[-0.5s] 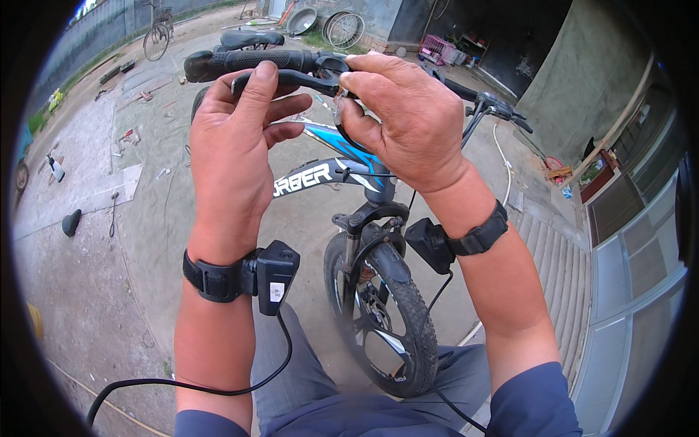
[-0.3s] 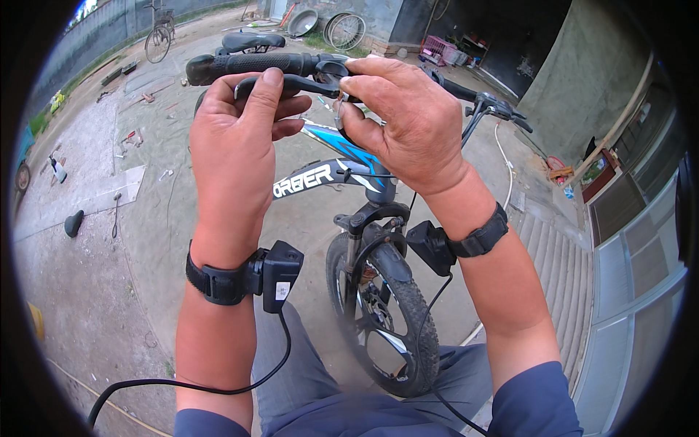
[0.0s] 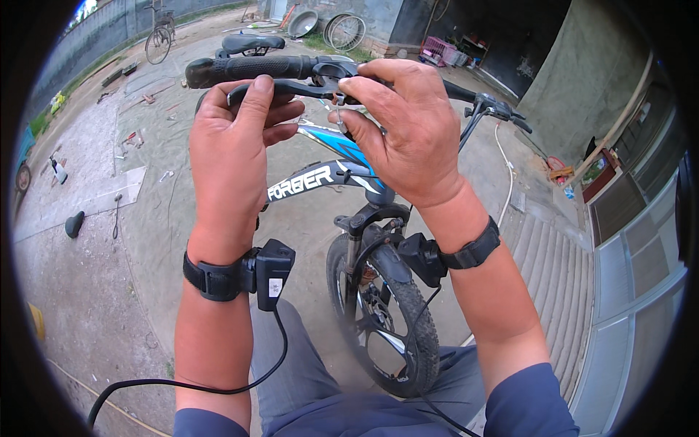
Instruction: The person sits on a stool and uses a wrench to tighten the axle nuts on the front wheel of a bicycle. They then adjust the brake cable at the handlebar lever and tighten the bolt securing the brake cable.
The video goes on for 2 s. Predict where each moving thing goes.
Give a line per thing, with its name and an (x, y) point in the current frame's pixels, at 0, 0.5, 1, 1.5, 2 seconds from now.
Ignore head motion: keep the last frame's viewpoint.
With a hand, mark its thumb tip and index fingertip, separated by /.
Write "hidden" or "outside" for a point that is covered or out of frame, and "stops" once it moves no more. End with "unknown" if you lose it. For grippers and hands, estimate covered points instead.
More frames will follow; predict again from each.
brake cable: (343, 128) (343, 129) (373, 107) (372, 102) (372, 100)
right hand: (345, 111)/(351, 81) (338, 122)/(354, 128) (376, 116)/(379, 115) (375, 109)/(394, 87) (378, 105)/(394, 72)

